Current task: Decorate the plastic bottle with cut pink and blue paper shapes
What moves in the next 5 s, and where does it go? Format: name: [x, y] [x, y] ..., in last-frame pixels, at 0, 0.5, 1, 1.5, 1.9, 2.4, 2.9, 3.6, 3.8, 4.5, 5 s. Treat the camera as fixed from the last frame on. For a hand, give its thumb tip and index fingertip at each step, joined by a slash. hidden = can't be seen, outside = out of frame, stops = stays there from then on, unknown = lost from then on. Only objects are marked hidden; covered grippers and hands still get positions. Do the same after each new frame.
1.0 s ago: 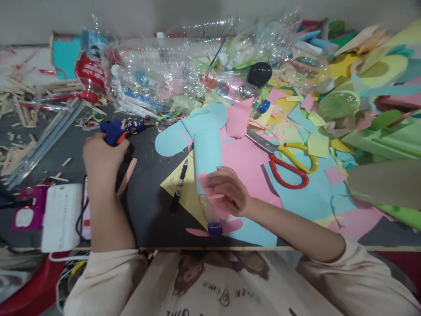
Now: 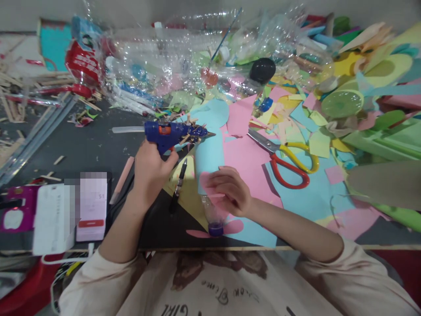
blue hot glue gun: [170, 134] [157, 135] [154, 134] [173, 138] [163, 139] [156, 135] [110, 127] [112, 132] stops
folded pink paper cutout: [211, 187] [212, 187] [211, 188] [211, 188] [211, 188] [211, 187] [211, 187] [230, 131] [215, 136] [212, 132] [210, 134]
left hand: [173, 152]/[163, 144] [159, 152]/[152, 148] [162, 149]/[152, 143] [171, 153]/[166, 144] [163, 152]/[154, 152] [157, 152]/[145, 144] [124, 146]/[103, 134] [202, 120]/[201, 137] [205, 126]/[200, 133] [198, 127]/[189, 135] [198, 130]/[188, 139]
right hand: [216, 198]/[210, 198] [218, 197]/[212, 199] [219, 197]/[212, 198] [217, 198]/[211, 199] [218, 196]/[212, 198] [217, 196]/[211, 198] [217, 196]/[212, 198] [235, 117]/[228, 133] [223, 120]/[214, 136] [221, 125]/[225, 124] [224, 127]/[225, 127]

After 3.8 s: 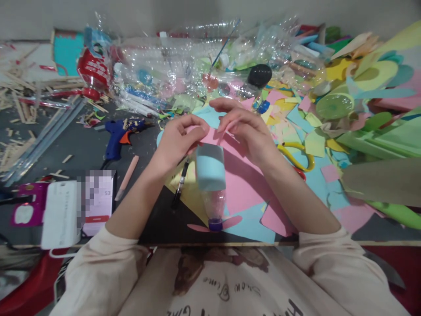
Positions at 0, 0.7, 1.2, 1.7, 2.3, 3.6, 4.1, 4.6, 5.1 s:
left hand: [207, 126]/[203, 133] [200, 127]/[192, 134] [200, 130]/[191, 138] [199, 133]/[191, 140] [201, 135]/[192, 141] [203, 144]/[212, 144] [204, 145]/[212, 144] [200, 144]/[209, 142] [200, 144]/[209, 141]
right hand: [223, 120]/[216, 135] [222, 125]/[225, 124] [225, 127]/[226, 127] [227, 133]/[227, 131] [231, 139]/[225, 134] [220, 135]/[227, 138] [219, 136]/[218, 142] [219, 140]/[216, 146] [222, 148]/[209, 142]

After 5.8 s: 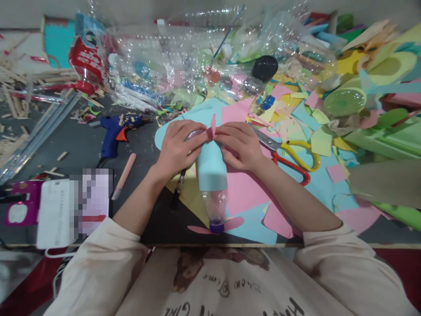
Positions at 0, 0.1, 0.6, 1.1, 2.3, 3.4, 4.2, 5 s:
folded pink paper cutout: [212, 130] [212, 130] [217, 128] [219, 129] [221, 127] [220, 129] [224, 137] [209, 138]
left hand: [200, 142]/[212, 136] [200, 142]/[211, 137] [199, 142]/[211, 138] [201, 143]/[210, 141] [204, 148]/[213, 141] [206, 147]/[211, 138] [207, 152]/[213, 149] [206, 153]/[213, 152]
right hand: [222, 148]/[211, 142] [222, 148]/[212, 142] [222, 144]/[212, 138] [219, 147]/[212, 144] [221, 145]/[211, 143] [218, 151]/[222, 128] [220, 162]/[215, 146] [220, 162]/[209, 147]

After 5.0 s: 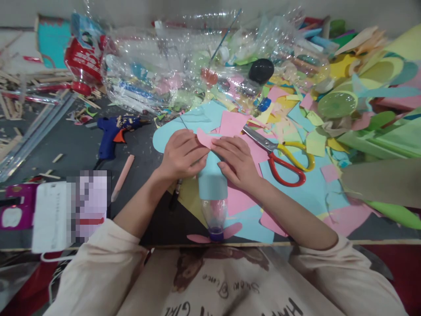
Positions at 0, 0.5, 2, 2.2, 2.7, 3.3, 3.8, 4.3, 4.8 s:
folded pink paper cutout: [207, 140] [221, 139] [206, 149] [214, 132] [232, 113] [237, 114] [234, 93] stops
plastic bottle wrapped in blue paper with purple cap: [213, 188] [213, 188] [209, 192] [215, 176] [213, 154] [214, 153] [212, 139] [212, 131] [212, 133]
rounded blue paper wing: [203, 117] [203, 117] [203, 117] [203, 117] [203, 117] [196, 101] [200, 108] [240, 130] [266, 144]
left hand: [204, 155]/[211, 153] [205, 154]/[214, 152] [181, 137]/[185, 135] [189, 142]/[193, 133] [194, 139]/[199, 123] [190, 118]/[195, 108] [182, 137]/[170, 118] [218, 172]/[227, 175] [129, 131]/[112, 119]
right hand: [219, 164]/[207, 148] [218, 164]/[212, 152] [214, 214]/[203, 192] [221, 194]/[211, 174] [214, 177]/[215, 149] [216, 186]/[210, 164] [222, 168]/[210, 155] unknown

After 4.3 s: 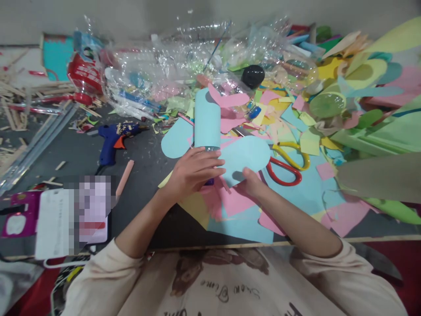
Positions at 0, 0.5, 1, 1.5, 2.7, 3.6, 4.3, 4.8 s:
blue hot glue gun: [114, 135] [118, 133] [116, 132] [159, 126] [145, 131] stops
folded pink paper cutout: [226, 99] [226, 99] [226, 99] [226, 99] [226, 99] [226, 99] [207, 101] [205, 101]
plastic bottle wrapped in blue paper with purple cap: [208, 134] [208, 136] [208, 136] [208, 136] [208, 136] [208, 136] [208, 149] [207, 147]
rounded blue paper wing: [230, 132] [258, 145] [256, 153] [252, 157] [253, 194] [252, 145] [256, 150] [254, 144]
left hand: [215, 174]/[224, 176] [129, 138]/[112, 127] [128, 144]/[113, 139] [166, 143]/[150, 132] [212, 175]/[223, 176] [186, 148]/[190, 138] [201, 162]/[202, 142] [206, 166]/[200, 138]

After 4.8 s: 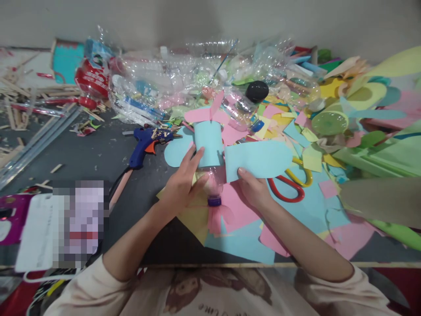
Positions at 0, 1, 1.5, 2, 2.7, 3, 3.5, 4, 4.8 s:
blue hot glue gun: [147, 139] [149, 139] [155, 133] [113, 121] [179, 150] [180, 151] [182, 152] [181, 151] [177, 151]
plastic bottle wrapped in blue paper with purple cap: [210, 159] [214, 149] stops
rounded blue paper wing: [178, 150] [178, 150] [183, 157] [188, 133] [193, 130] stops
left hand: [208, 178]/[203, 148] [159, 150]/[142, 146] [166, 150]/[148, 141] [143, 141]/[119, 126] [182, 163]/[174, 147] [181, 165]/[175, 151] [180, 167]/[174, 154] [180, 166]/[174, 153] [177, 165]/[171, 154]
right hand: [238, 167]/[232, 155] [240, 161]/[242, 169] [239, 162]/[234, 176] [241, 161]/[240, 179] [240, 162]/[236, 178] [239, 161]/[237, 178] [240, 161]/[236, 178] [239, 162]/[237, 179] [236, 166]/[235, 183]

